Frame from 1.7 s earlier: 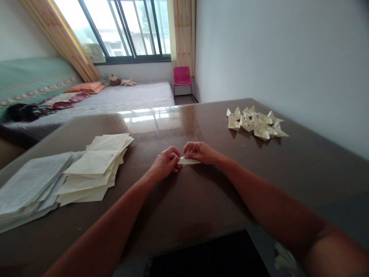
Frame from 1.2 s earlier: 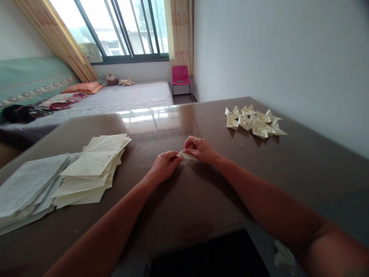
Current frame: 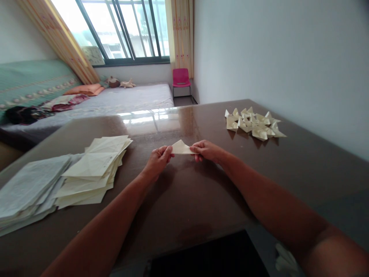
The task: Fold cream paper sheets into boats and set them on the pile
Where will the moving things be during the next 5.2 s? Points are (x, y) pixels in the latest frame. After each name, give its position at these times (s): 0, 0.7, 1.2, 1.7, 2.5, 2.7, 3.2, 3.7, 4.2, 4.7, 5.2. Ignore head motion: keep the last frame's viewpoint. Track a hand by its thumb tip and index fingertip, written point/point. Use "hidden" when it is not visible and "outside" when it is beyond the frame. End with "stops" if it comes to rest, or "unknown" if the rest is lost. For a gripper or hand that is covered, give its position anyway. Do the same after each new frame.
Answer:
folded cream paper: (182, 148) (186, 159) (186, 159) (183, 160) (186, 162) stops
left hand: (174, 148)/(172, 158) (183, 158)/(178, 163) (187, 160)/(184, 158) (180, 158)/(180, 154) (177, 160)/(178, 159) (179, 164)/(183, 162) (180, 163)/(183, 159) (177, 165)/(181, 163) (180, 167)/(184, 167) (182, 167)/(186, 165) (186, 169)/(191, 163)
right hand: (188, 150)/(194, 157) (185, 166)/(179, 152) (187, 162)/(177, 156) (184, 156)/(177, 151) (192, 158)/(189, 156) (194, 160)/(190, 156) (187, 156)/(186, 155) (197, 157)/(191, 159) (192, 158)/(192, 157) stops

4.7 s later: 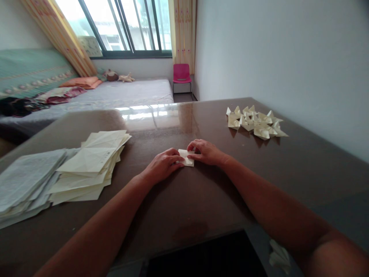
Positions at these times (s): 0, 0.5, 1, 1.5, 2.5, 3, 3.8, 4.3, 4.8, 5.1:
folded cream paper: (186, 158) (187, 158) (190, 160) (187, 161) (185, 156) (186, 151) (187, 153) (187, 155) (188, 153) (185, 152)
left hand: (183, 164)/(186, 163) (186, 167)/(191, 160) (188, 170)/(195, 169) (180, 150)/(179, 155) (183, 153)/(176, 163) (179, 154)/(183, 146) (184, 164)/(189, 162) (185, 167)/(189, 163) stops
right hand: (190, 156)/(190, 152) (192, 155)/(190, 152) (188, 155)/(192, 154) (188, 155)/(188, 154) (187, 154)/(189, 156) (193, 147)/(192, 151) (195, 152)/(186, 152) (193, 152)/(184, 146) (204, 152)/(187, 147) (204, 158)/(191, 160)

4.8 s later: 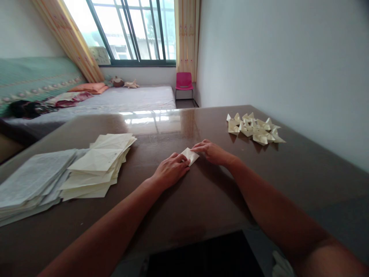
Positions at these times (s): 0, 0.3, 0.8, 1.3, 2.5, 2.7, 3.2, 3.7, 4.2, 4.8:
left hand: (189, 168)/(192, 164) (189, 170)/(193, 165) (187, 167)/(187, 165) (182, 169)/(186, 158) (187, 167)/(189, 167) (189, 168)/(190, 166) (183, 161)/(184, 163) (183, 158)/(185, 153) (184, 165)/(191, 162) (182, 167)/(190, 161)
right hand: (205, 155)/(189, 151) (205, 161)/(192, 162) (195, 156)/(190, 151) (197, 161)/(196, 157) (196, 159)/(190, 155) (196, 168)/(189, 161) (195, 162)/(193, 164) (193, 157)/(193, 156) (193, 162)/(188, 161) (199, 164)/(198, 166)

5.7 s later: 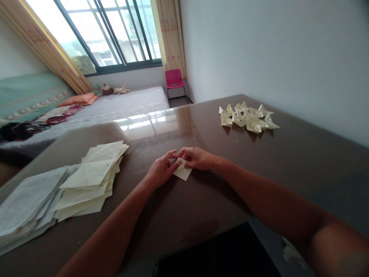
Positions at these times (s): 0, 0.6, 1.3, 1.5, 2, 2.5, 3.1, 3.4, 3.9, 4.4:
folded cream paper: (183, 169) (180, 162) (181, 157) (182, 160) (182, 158) (183, 159) (184, 158) (184, 158) (182, 156) (181, 154)
left hand: (180, 163)/(179, 152) (179, 157)/(178, 155) (176, 161)/(179, 161) (178, 166)/(181, 167) (177, 157)/(179, 157) (177, 158)/(180, 151) (180, 166)/(186, 159) (177, 165)/(182, 159) (176, 162)/(179, 154) (176, 160)/(175, 149)
right hand: (188, 166)/(180, 159) (180, 158)/(177, 150) (185, 158)/(181, 157) (191, 164)/(185, 164) (187, 155)/(185, 155) (189, 156)/(187, 156) (194, 163)/(190, 162) (193, 166)/(192, 168) (187, 161)/(184, 153) (186, 155)/(183, 151)

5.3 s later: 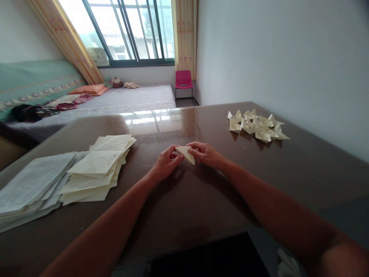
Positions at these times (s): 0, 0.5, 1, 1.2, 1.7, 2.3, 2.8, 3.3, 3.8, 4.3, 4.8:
folded cream paper: (186, 154) (187, 156) (187, 158) (189, 160) (190, 162) (187, 160) (191, 165) stops
left hand: (185, 156)/(184, 151) (186, 157)/(187, 151) (185, 154)/(187, 148) (186, 156)/(189, 148) (188, 159)/(190, 148) (183, 158)/(185, 150) (185, 165)/(187, 165) (186, 169)/(185, 172) (188, 171)/(189, 174) (191, 173)/(187, 172) (191, 171)/(191, 173)
right hand: (189, 151)/(185, 150) (187, 154)/(185, 150) (185, 161)/(184, 156) (187, 162)/(185, 157) (189, 162)/(186, 161) (187, 158)/(185, 153) (195, 165)/(192, 162) (194, 165)/(193, 166) (193, 165)/(188, 162) (189, 161)/(191, 159) (189, 159)/(192, 158)

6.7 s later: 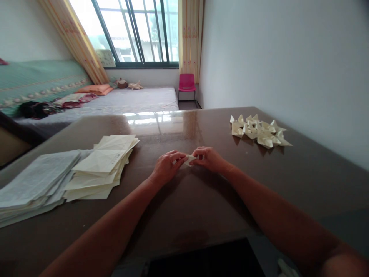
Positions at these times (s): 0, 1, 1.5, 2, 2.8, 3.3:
folded cream paper: (189, 160) (187, 148) (187, 149) (184, 149) (187, 156) (187, 158)
left hand: (186, 159)/(188, 159) (176, 147)/(174, 149) (185, 161)/(184, 151) (182, 152)/(180, 151) (186, 158)/(185, 157) (182, 160)/(183, 160)
right hand: (190, 163)/(193, 161) (196, 145)/(198, 146) (196, 146)/(197, 146) (197, 144)/(199, 145) (190, 157)/(190, 156) (191, 156)/(192, 155)

